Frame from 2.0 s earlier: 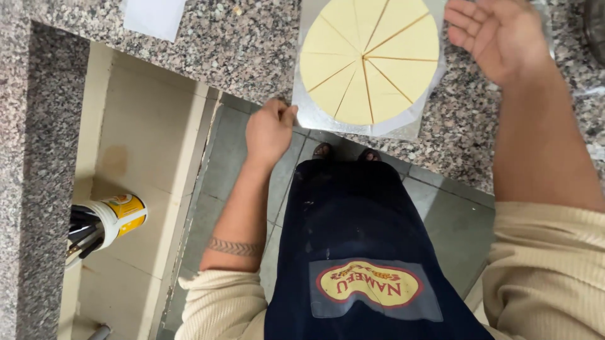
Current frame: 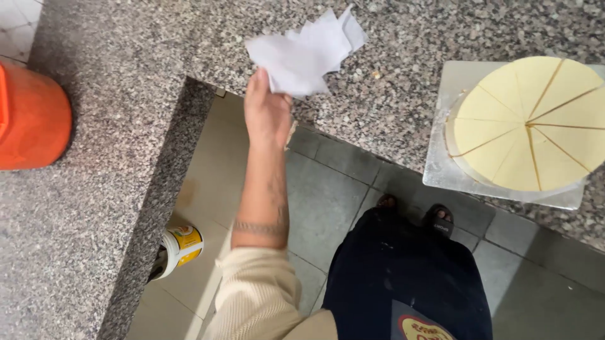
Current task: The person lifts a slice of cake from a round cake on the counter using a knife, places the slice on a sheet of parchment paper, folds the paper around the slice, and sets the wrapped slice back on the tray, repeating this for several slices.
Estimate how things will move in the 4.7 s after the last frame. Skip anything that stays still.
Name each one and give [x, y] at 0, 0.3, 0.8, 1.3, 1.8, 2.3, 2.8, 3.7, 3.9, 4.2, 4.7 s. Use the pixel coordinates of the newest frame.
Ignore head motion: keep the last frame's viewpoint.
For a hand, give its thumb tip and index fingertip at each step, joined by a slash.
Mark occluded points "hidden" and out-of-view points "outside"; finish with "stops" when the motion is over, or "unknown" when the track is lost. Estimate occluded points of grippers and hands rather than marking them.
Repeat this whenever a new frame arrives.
parchment paper sheet: [286, 66] [379, 200] [409, 251] [413, 234] [394, 220] [391, 222] [404, 226] [397, 221] [397, 220] stops
wide palette knife: hidden [588, 238] [535, 189] [542, 199] [507, 275] [502, 250] [508, 229] [516, 226] [517, 225] [516, 228] [515, 236]
yellow cake slice: [558, 164] [558, 164] [558, 164] [558, 164] [558, 164] [558, 164] [558, 164] outside outside outside outside
left hand: [264, 76]/[272, 65] [330, 191]/[350, 168] [381, 260]/[406, 222] [398, 211]/[414, 201] [386, 194]/[402, 190] [384, 195]/[400, 192] [401, 197]/[417, 196] [390, 191]/[406, 189] stops

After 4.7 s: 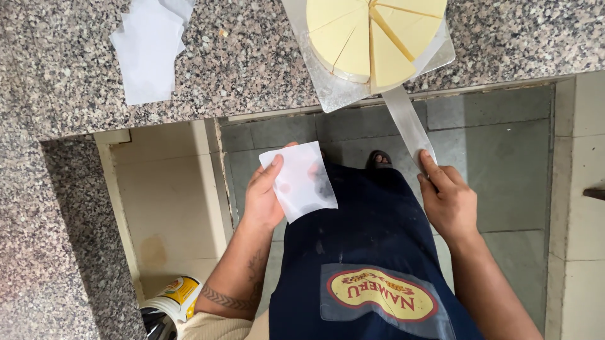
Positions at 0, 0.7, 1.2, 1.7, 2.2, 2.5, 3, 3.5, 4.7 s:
parchment paper sheet: [302, 179] [339, 156] [344, 150] [367, 151] [376, 148] [373, 149] [359, 145] [318, 153] [263, 158]
wide palette knife: [414, 135] [411, 151] [412, 154] [421, 187] [418, 205] [416, 206] [405, 199] [379, 192] [311, 180]
yellow cake slice: [389, 59] [373, 78] [374, 84] [384, 125] [389, 151] [384, 156] [360, 160] [303, 175] [196, 188]
left hand: [278, 159]/[296, 145] [327, 136]/[345, 131] [334, 132]/[344, 125] [349, 127]/[368, 123] [357, 125]/[380, 121] [356, 124]/[386, 116] [333, 126]/[364, 117] [287, 143]/[314, 126] [238, 157]/[255, 136]
right hand: [421, 177]/[422, 153] [418, 188]/[420, 166] [418, 193]/[420, 171] [427, 226]/[430, 207] [425, 244]/[428, 224] [425, 243]/[427, 225] [419, 234]/[416, 215] [402, 222]/[393, 205] [343, 206]/[324, 190]

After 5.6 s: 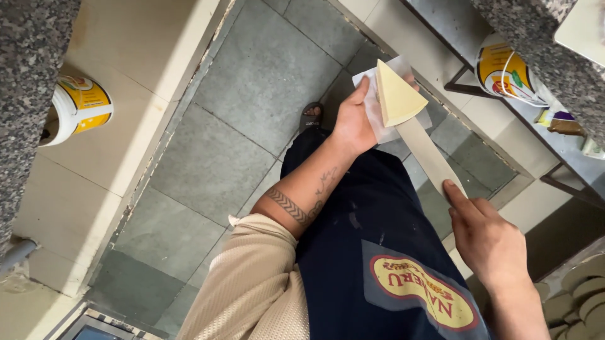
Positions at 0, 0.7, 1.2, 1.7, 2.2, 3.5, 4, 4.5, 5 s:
parchment paper sheet: [389, 100] [395, 99] [391, 91] [391, 89] [390, 112] [524, 198] [526, 192] [521, 184] [445, 159]
wide palette knife: [432, 162] [441, 170] [448, 176] [469, 198] [528, 230] outside stops
yellow cake slice: [397, 96] [404, 97] [401, 94] [397, 94] [386, 113] [520, 195] [522, 189] [514, 183] [439, 162]
long narrow knife: hidden hidden hidden hidden hidden outside outside outside [538, 218]
left hand: [364, 74]/[405, 72] [369, 72]/[409, 67] [365, 65]/[404, 61] [366, 63]/[405, 58] [371, 80]/[402, 78] [528, 157]/[556, 174] [533, 151]/[558, 173] [528, 141]/[546, 161] [443, 116]/[467, 136]
right hand: [451, 215]/[446, 184] [461, 224]/[459, 194] [467, 234]/[466, 206] [471, 251]/[474, 226] [476, 280]/[488, 257] outside unknown

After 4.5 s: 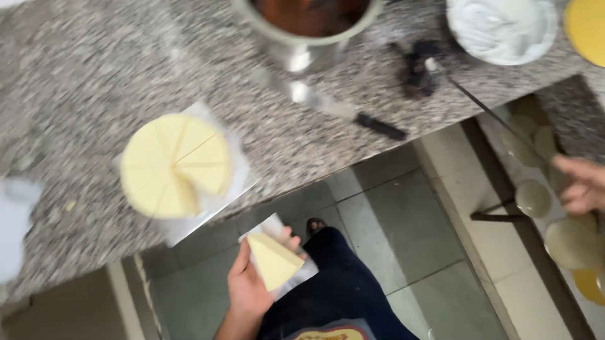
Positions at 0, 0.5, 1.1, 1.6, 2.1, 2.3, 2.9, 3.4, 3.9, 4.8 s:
parchment paper sheet: [279, 255] [222, 309] [201, 333] [201, 332] [201, 333] [200, 335] [202, 337] [200, 338] [200, 338] [206, 333]
yellow cake slice: [274, 262] [221, 316] outside outside outside outside outside outside outside outside
long narrow knife: [506, 125] [330, 241] [281, 226] [287, 229] [285, 227] [292, 233] [294, 241] [301, 245] [316, 261] [315, 247]
left hand: [243, 241]/[273, 226] [184, 300]/[220, 277] [159, 331]/[185, 309] [159, 331]/[182, 310] [160, 331]/[183, 312] [158, 332]/[183, 312] [160, 333]/[190, 310] [159, 333]/[186, 312] [158, 333]/[187, 308] [165, 323]/[191, 306]
right hand: [575, 175]/[571, 150] [357, 297]/[349, 269] [309, 269]/[300, 248] [316, 270]/[306, 249] [318, 272]/[307, 251] [322, 277]/[310, 257] [325, 284]/[314, 262] [331, 289]/[323, 263] [335, 288]/[327, 266] [344, 293]/[334, 273]

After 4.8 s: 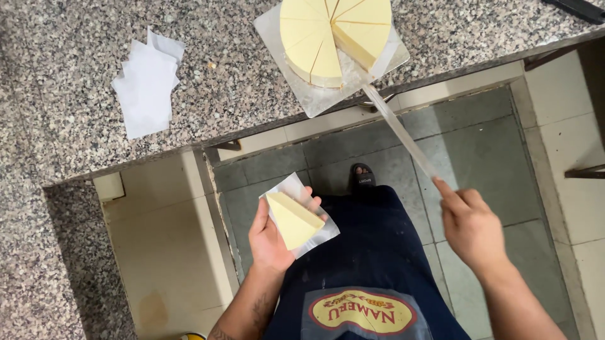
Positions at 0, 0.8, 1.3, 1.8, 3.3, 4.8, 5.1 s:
parchment paper sheet: [300, 214] [339, 203] [345, 194] [353, 202] [367, 192] [373, 172] [382, 168]
yellow cake slice: [294, 220] [337, 210] [350, 203] [360, 211] [381, 205] [395, 182] [409, 172]
long narrow knife: [416, 153] outside hidden hidden hidden hidden hidden
left hand: [261, 199]/[288, 187] [293, 202]/[326, 175] [295, 187]/[338, 163] [317, 186]/[355, 173] [323, 171]/[362, 154] [324, 175]/[363, 160] [335, 231]/[322, 223]
right hand: [442, 204]/[436, 181] [454, 30]/[437, 13] [390, 161]/[379, 168] [387, 181]/[377, 188] [389, 188]/[371, 190] [406, 174]/[389, 164] [416, 170]/[399, 161]

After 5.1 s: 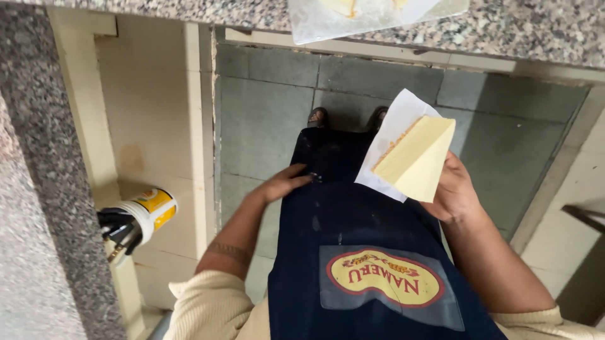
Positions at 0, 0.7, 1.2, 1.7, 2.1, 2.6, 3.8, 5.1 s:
parchment paper sheet: [392, 142] [373, 162] [360, 185] [364, 190] [360, 194] [355, 198] [365, 146] [365, 124]
yellow cake slice: [418, 161] [389, 162] [371, 172] [375, 177] [381, 180] [377, 177] [379, 126] [374, 111]
left hand: [310, 177]/[303, 163] [326, 202]/[364, 127] [320, 178]/[384, 133] [340, 171]/[399, 131] [321, 187]/[387, 142] [296, 184]/[371, 143] [311, 127]/[375, 92] [317, 129]/[346, 130]
right hand: [426, 163]/[415, 144] [409, 159]/[398, 141] [399, 147]/[385, 144] [397, 161]/[385, 153] [402, 170]/[387, 147] [397, 177]/[383, 149] [401, 126]/[382, 116] [387, 104]/[367, 98]

